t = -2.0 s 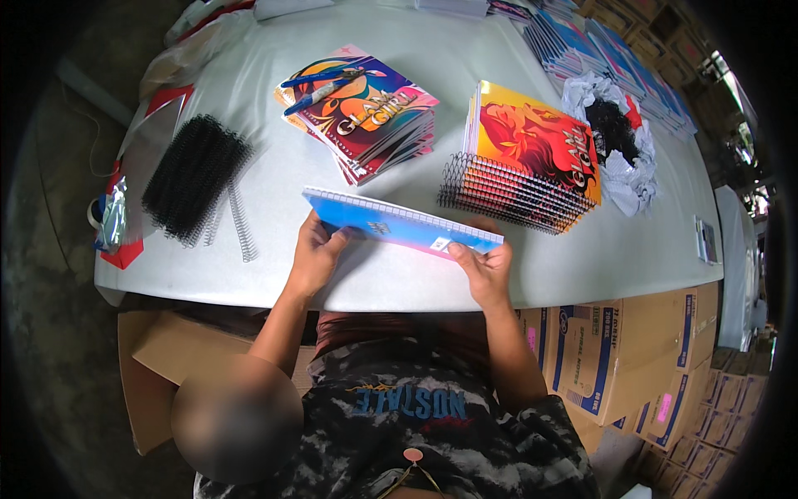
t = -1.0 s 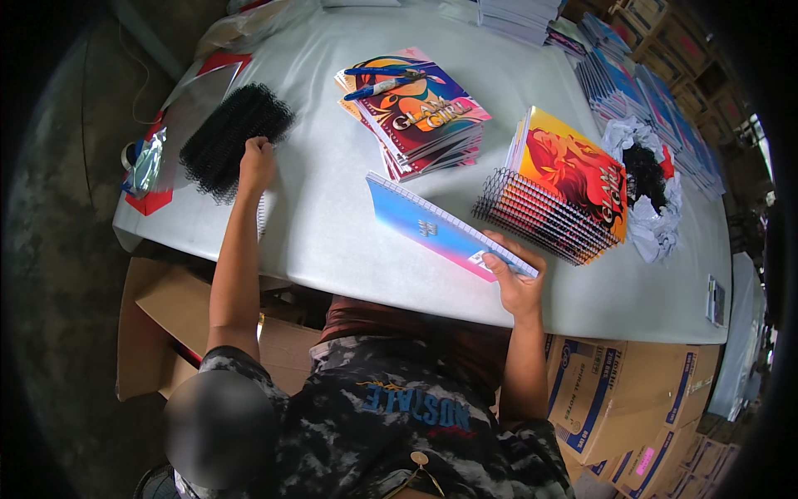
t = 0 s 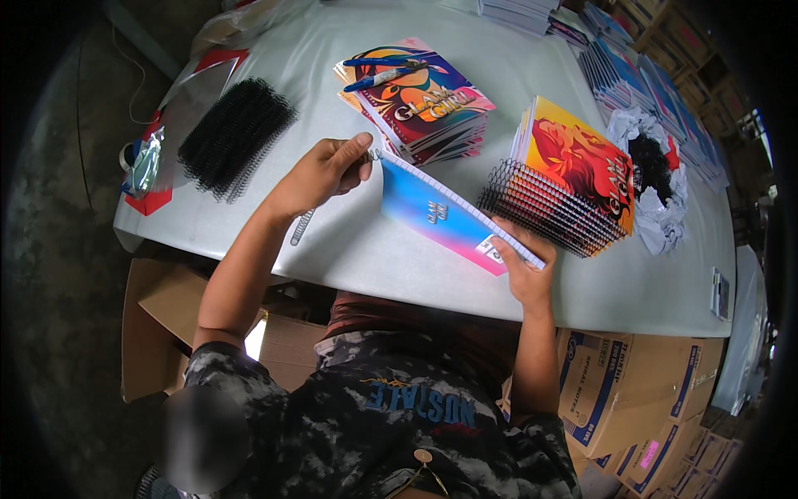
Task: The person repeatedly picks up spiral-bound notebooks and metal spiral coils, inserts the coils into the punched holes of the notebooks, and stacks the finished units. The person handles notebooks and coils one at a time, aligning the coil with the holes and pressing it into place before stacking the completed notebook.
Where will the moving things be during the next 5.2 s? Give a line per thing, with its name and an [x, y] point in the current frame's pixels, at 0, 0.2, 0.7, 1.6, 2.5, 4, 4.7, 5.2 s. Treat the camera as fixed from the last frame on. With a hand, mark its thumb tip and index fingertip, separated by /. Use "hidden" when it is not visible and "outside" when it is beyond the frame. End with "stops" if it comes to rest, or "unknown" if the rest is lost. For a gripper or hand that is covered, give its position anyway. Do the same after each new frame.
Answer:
Glam Girl notebook with blue-pink back: [451, 217] [448, 222] [445, 233] [420, 258] [439, 258] [420, 220] [443, 283] [475, 282]
black spiral coil: [322, 193] [313, 163] [321, 162] [326, 183] [379, 194] [413, 201] [499, 261] [539, 286]
left hand: [371, 136]/[361, 180] [370, 152]/[360, 163] [354, 186]/[364, 163] [373, 298]/[365, 228] [408, 322]/[420, 240] [440, 341]/[444, 275] [443, 232]/[452, 217] [477, 244]/[474, 232]
right hand: [494, 241]/[492, 219] [493, 245]/[492, 223] [478, 249]/[477, 229] [445, 273]/[447, 252] [452, 263]/[450, 238] [434, 256]/[446, 217] [464, 249]/[476, 245] [493, 264]/[509, 256]

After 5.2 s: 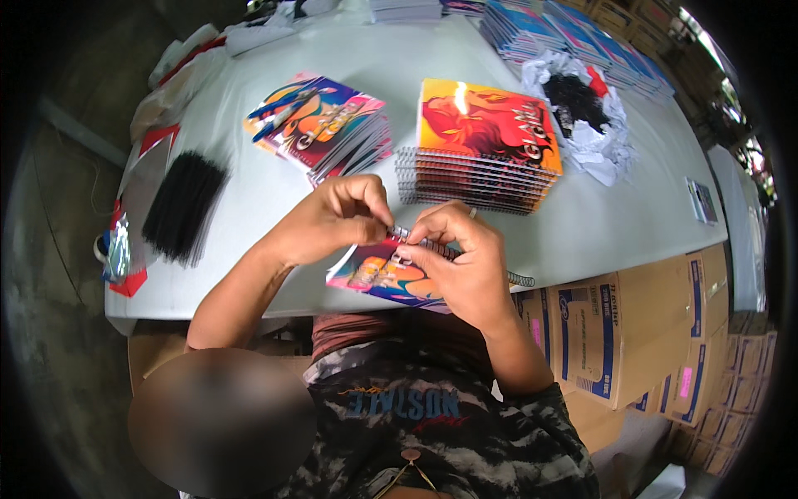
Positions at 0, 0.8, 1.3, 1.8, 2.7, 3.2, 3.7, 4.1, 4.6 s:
Glam Girl notebook with blue-pink back: [393, 272] [489, 118] [482, 116] stops
Glam Girl notebook with blue-pink back: [317, 122] [317, 122] [317, 122] [304, 170] [362, 238] [364, 231] [368, 231] [369, 227] hidden
black spiral coil: [459, 256] [489, 84] [481, 79] stops
left hand: [382, 237]/[373, 227] [433, 117]/[418, 125] [331, 151]/[320, 124] [318, 216]/[330, 202] [223, 208]/[212, 205] [225, 199]/[210, 196] [204, 186]/[202, 194] [206, 190]/[207, 205] [205, 186]/[209, 201]
right hand: [404, 250]/[415, 238] [551, 146]/[551, 136] [564, 193]/[577, 189] [354, 223]/[345, 167] [406, 245]/[398, 220] [410, 240]/[402, 221] [413, 240]/[406, 221] [412, 238]/[407, 213] unknown

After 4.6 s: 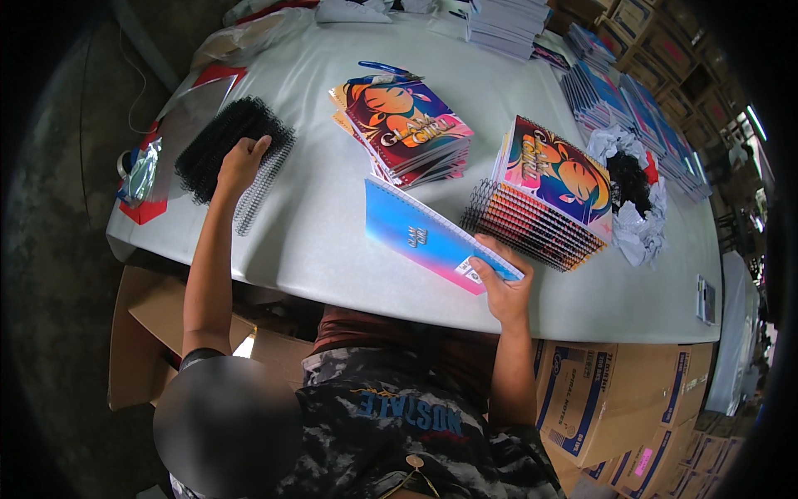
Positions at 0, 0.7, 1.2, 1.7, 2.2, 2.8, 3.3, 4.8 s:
Glam Girl notebook with blue-pink back: hidden hidden hidden [434, 239] [437, 235] [435, 239] [431, 247] [401, 265]
black spiral coil: [254, 190] [252, 191] [251, 192] [258, 190] [302, 203] [304, 217] [298, 219] [296, 181]
black spiral coil: hidden hidden hidden [277, 161] [287, 182] stops
left hand: [262, 138]/[259, 154] [261, 152]/[261, 158] [262, 145]/[256, 151] [272, 167]/[264, 167] [342, 181]/[340, 193] [352, 206]/[351, 203] [345, 165]/[341, 209] [367, 274]/[346, 191]

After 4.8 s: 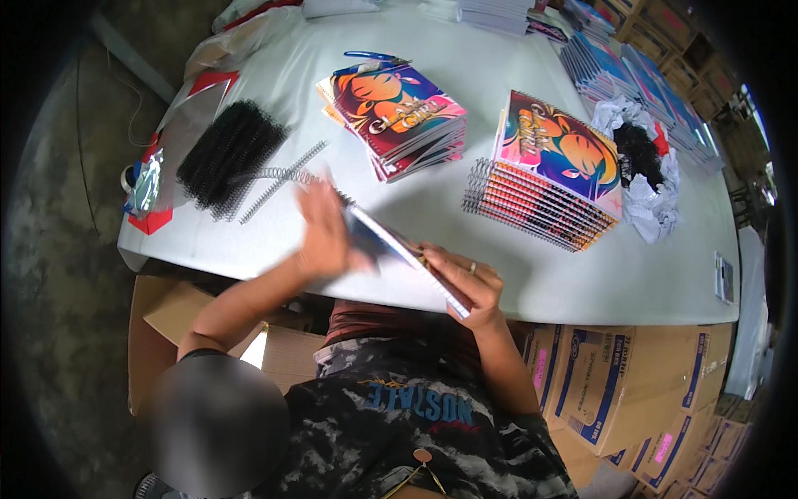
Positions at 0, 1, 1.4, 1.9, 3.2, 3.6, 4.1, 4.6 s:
Glam Girl notebook with blue-pink back: [401, 253] [414, 251] [388, 249] [410, 237] [576, 160] [568, 155] stops
Glam Girl notebook with blue-pink back: [391, 109] [391, 109] [391, 109] [391, 109] [391, 109] [391, 109] [385, 125] [423, 237]
black spiral coil: [293, 176] [358, 213] [343, 230] [393, 210] [568, 191] [554, 189] stops
left hand: [371, 264]/[343, 182] [389, 313]/[383, 245] [417, 333]/[425, 268] [435, 337]/[412, 267] [526, 150]/[507, 144] [409, 147]/[406, 114] [364, 156]/[381, 141] [372, 244]/[370, 224]
right hand: [429, 279]/[428, 257] [429, 278]/[431, 249] [410, 282]/[411, 247] [415, 284]/[424, 229] [616, 204]/[635, 202] [616, 234]/[640, 230] [405, 181]/[401, 138] [461, 257]/[465, 244]

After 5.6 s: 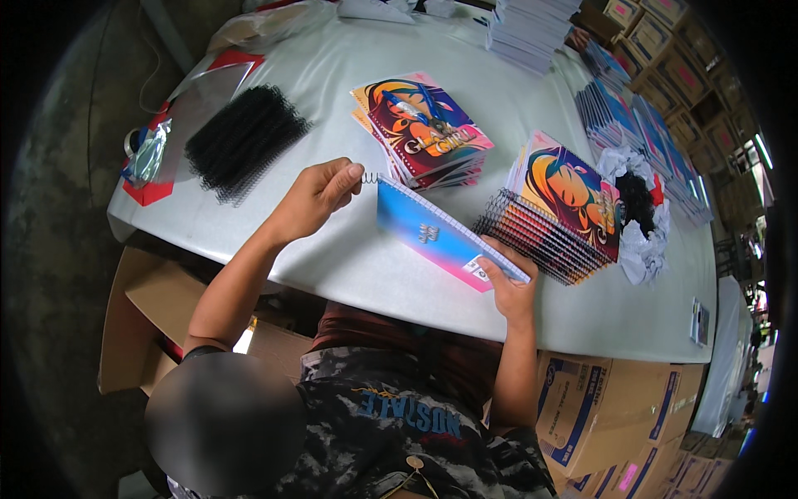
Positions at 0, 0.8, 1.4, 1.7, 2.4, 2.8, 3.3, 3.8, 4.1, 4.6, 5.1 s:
Glam Girl notebook with blue-pink back: [445, 237] [437, 249] [410, 278] [408, 277] [395, 281] [406, 288] [389, 283] [350, 331] [363, 298] [377, 293] [589, 181]
black spiral coil: [318, 197] [350, 171] [305, 188] [305, 205] [341, 228] [373, 231] [366, 289] [390, 275] [405, 267] [427, 275] [609, 115]
left hand: [360, 169]/[352, 197] [393, 202]/[389, 135] [352, 281]/[318, 201] [318, 240]/[278, 173] [355, 259]/[322, 180] [391, 328]/[380, 256] [397, 337]/[352, 252] [317, 311]/[332, 275] [350, 257]/[361, 250] [362, 249]/[365, 244] [540, 93]/[514, 71]
right hand: [480, 261]/[481, 238] [469, 272]/[468, 249] [433, 303]/[434, 277] [424, 308]/[425, 284] [411, 313]/[410, 291] [414, 301]/[423, 269] [404, 325]/[400, 299] [345, 353]/[341, 269] [375, 273]/[379, 257] [378, 267]/[388, 243] [648, 253]/[641, 238]

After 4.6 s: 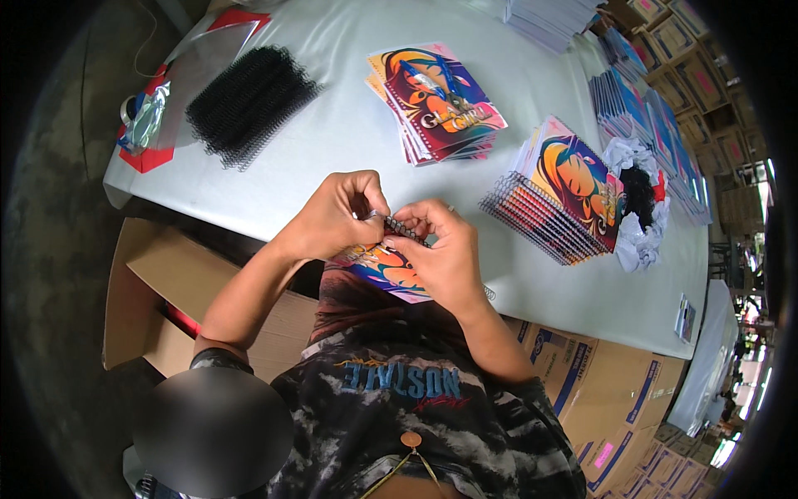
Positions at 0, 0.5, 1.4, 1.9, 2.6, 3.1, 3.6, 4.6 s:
Glam Girl notebook with blue-pink back: [389, 266] [599, 177] [582, 177] stops
Glam Girl notebook with blue-pink back: [436, 99] [436, 99] [436, 99] [404, 171] [396, 132] [488, 236] [456, 240] [458, 236]
black spiral coil: [436, 249] [622, 114] [596, 144] stops
Glam Girl cover sheet: hidden hidden hidden [452, 152] [433, 127] stops
left hand: [375, 223]/[379, 218] [563, 90]/[539, 62] [416, 156]/[430, 131] [411, 215]/[435, 202] [377, 182]/[384, 178] [382, 140]/[373, 134] [314, 134]/[301, 125] [327, 143]/[313, 138]
right hand: [390, 240]/[401, 217] [644, 249]/[638, 231] [581, 263]/[595, 259] [461, 215]/[451, 185] [423, 168]/[420, 142] [539, 290]/[543, 271] [505, 270]/[501, 256] [496, 263]/[495, 244]

